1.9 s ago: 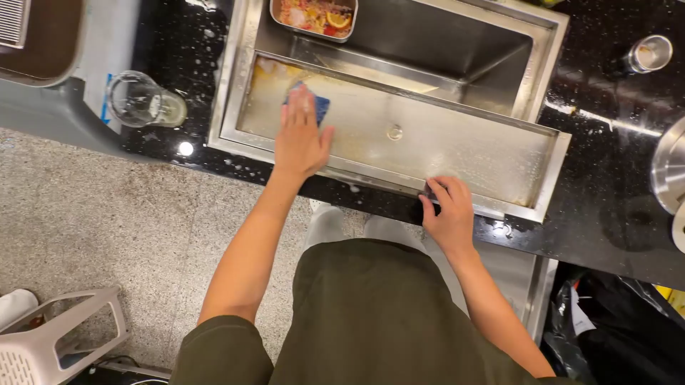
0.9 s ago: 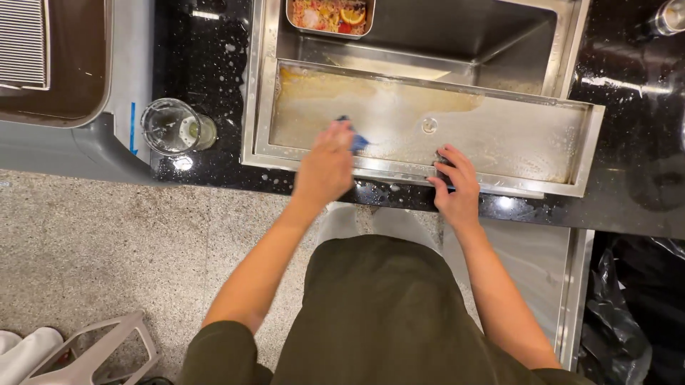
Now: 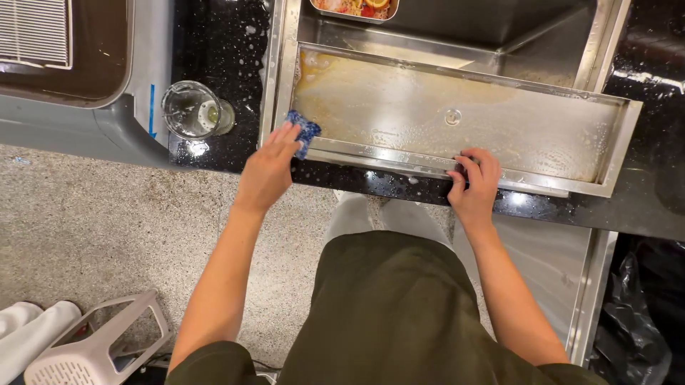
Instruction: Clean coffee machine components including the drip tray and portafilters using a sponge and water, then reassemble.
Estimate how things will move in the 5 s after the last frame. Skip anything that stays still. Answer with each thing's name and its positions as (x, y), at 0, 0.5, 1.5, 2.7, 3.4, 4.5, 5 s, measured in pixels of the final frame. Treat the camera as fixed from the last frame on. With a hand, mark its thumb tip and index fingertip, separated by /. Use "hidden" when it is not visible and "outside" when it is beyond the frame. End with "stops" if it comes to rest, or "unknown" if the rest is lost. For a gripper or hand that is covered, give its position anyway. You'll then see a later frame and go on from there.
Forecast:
blue sponge: (302, 132) (437, 150) (600, 184) (305, 124) (309, 59) (482, 152) (598, 165)
left hand: (282, 155)/(295, 144) (445, 197)/(445, 161) (599, 239)/(617, 196) (331, 148)/(311, 126) (336, 90)/(311, 58) (497, 173)/(504, 164) (606, 202)/(628, 181)
right hand: (452, 171)/(459, 160) (461, 186)/(463, 159) (620, 227)/(643, 182) (443, 192)/(431, 164) (396, 180)/(382, 149) (625, 204)/(628, 188) (631, 215)/(641, 199)

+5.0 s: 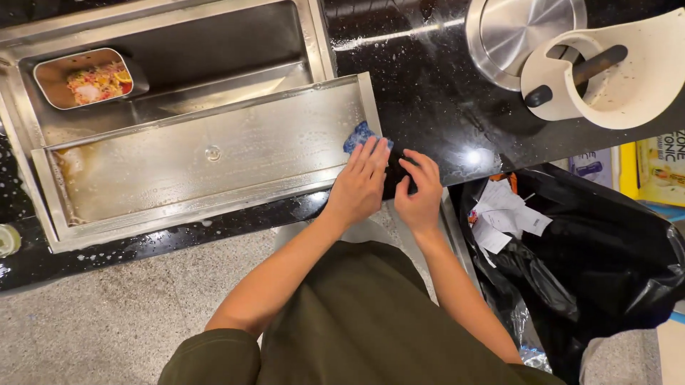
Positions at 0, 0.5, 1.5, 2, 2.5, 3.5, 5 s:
long stainless steel drip tray: (213, 155) (213, 155) (213, 155) (213, 155) (213, 155) (204, 170) (196, 92)
blue sponge: (365, 140) (362, 84) (292, 170) (111, 195) outside outside outside
left hand: (381, 175)/(384, 149) (388, 116)/(386, 86) (305, 196)/(302, 182) (71, 213)/(62, 205) outside (152, 224)/(151, 221) (175, 42)/(180, 39)
right hand: (406, 177)/(402, 161) (399, 180)/(396, 163) (353, 181)/(345, 180) (205, 208)/(193, 210) (79, 241)/(67, 247) (196, 227)/(185, 220) (229, 140)/(217, 129)

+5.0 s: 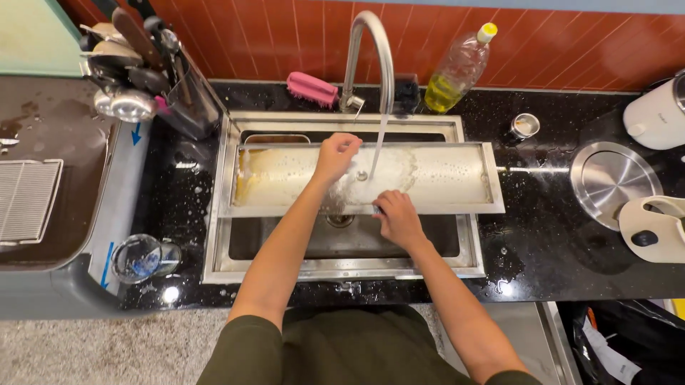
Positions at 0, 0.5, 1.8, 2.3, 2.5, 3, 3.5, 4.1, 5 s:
long stainless steel drip tray: (362, 176) (361, 175) (361, 172) (361, 172) (361, 172) (366, 176) (418, 195) (484, 199) (492, 198)
left hand: (358, 143)/(359, 142) (375, 161)/(379, 158) (387, 149)/(388, 142) (314, 203)/(316, 208) (303, 206)/(306, 214) (303, 202)/(301, 197) (346, 222)/(350, 217) (402, 209)/(405, 207) (410, 215)/(417, 217)
right hand: (377, 215)/(375, 205) (375, 209)/(375, 200) (387, 154)/(392, 154) (398, 181)/(391, 186) (412, 198)/(413, 217) (423, 201)/(419, 196) (488, 227)/(488, 220) (556, 252)/(560, 239) (563, 255)/(587, 247)

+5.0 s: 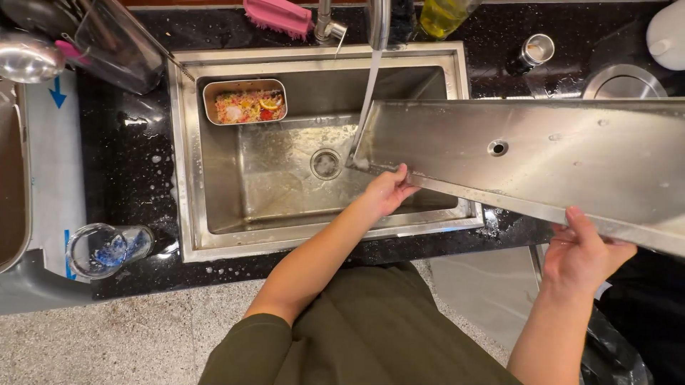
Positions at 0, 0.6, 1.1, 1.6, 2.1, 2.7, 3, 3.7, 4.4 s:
long stainless steel drip tray: (498, 149) (470, 145) (463, 156) (449, 142) (404, 123) (334, 126) (315, 129) (259, 139) (225, 151)
left hand: (403, 165)/(410, 167) (384, 155)/(388, 161) (368, 178)/(379, 180) (355, 165)/(358, 161) (309, 162)/(314, 157) (247, 184)/(253, 178) (230, 198)/(233, 189) (181, 224)/(176, 214) (121, 237)/(111, 233)
right hand: (570, 213)/(599, 205) (536, 183)/(545, 179) (556, 184)/(557, 183) (534, 186)/(539, 170) (483, 162)/(485, 152) (420, 151)/(419, 140) (406, 147)/(403, 133) (359, 146)/(352, 134) (322, 164)/(317, 161)

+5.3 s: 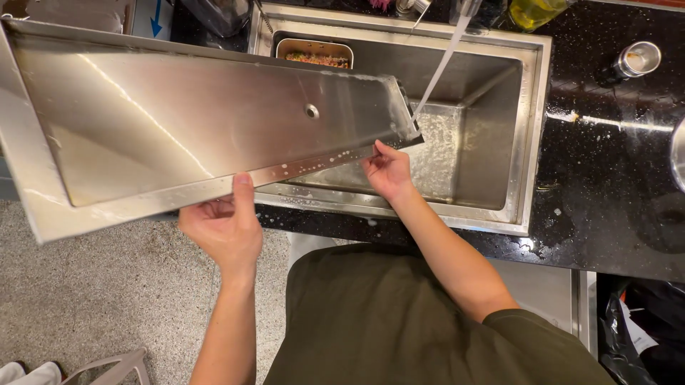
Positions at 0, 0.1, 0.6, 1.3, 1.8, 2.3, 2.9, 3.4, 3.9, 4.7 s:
long stainless steel drip tray: (308, 113) (312, 111) (325, 108) (344, 113) (348, 124) (375, 115) (426, 125) (483, 144) (529, 155) (567, 146)
left hand: (238, 173)/(222, 167) (250, 172)/(236, 169) (251, 145)/(240, 140) (241, 154)/(232, 148) (243, 162)/(237, 153) (265, 157)/(258, 147) (315, 156)/(315, 148) (367, 163)/(368, 158) (405, 161)/(410, 155) (435, 131)/(445, 130)
right hand: (380, 141)/(377, 141) (382, 137)/(379, 136) (392, 145)/(390, 147) (417, 163)/(409, 158) (423, 171)/(418, 165) (454, 166)/(445, 156) (501, 182)/(504, 168) (558, 210)/(570, 192) (600, 234)/(628, 218) (615, 230)/(643, 217)

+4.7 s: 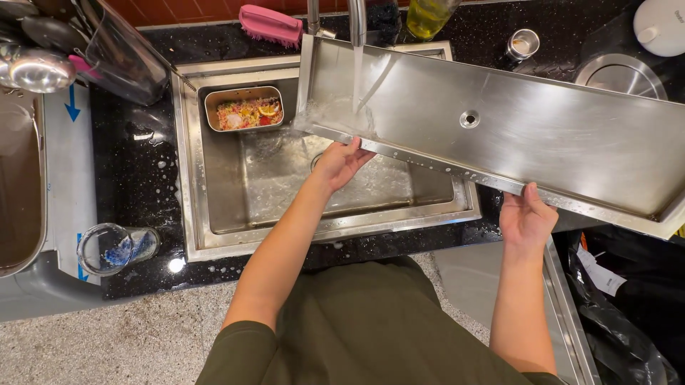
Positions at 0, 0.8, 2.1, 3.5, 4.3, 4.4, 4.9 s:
long stainless steel drip tray: (470, 121) (448, 129) (383, 137) (406, 95) (439, 92) (437, 95) (399, 113)
left hand: (357, 137)/(366, 133) (341, 157)/(340, 151) (310, 176)/(315, 174) (347, 116)/(352, 119) (332, 137)/(336, 136) (327, 132)/(337, 135) (302, 159)/(312, 165)
right hand: (531, 184)/(549, 166) (514, 188)/(528, 169) (435, 143)/(443, 138) (466, 74)/(463, 77) (509, 72)/(509, 70) (503, 80)/(502, 77) (470, 100)/(466, 99)

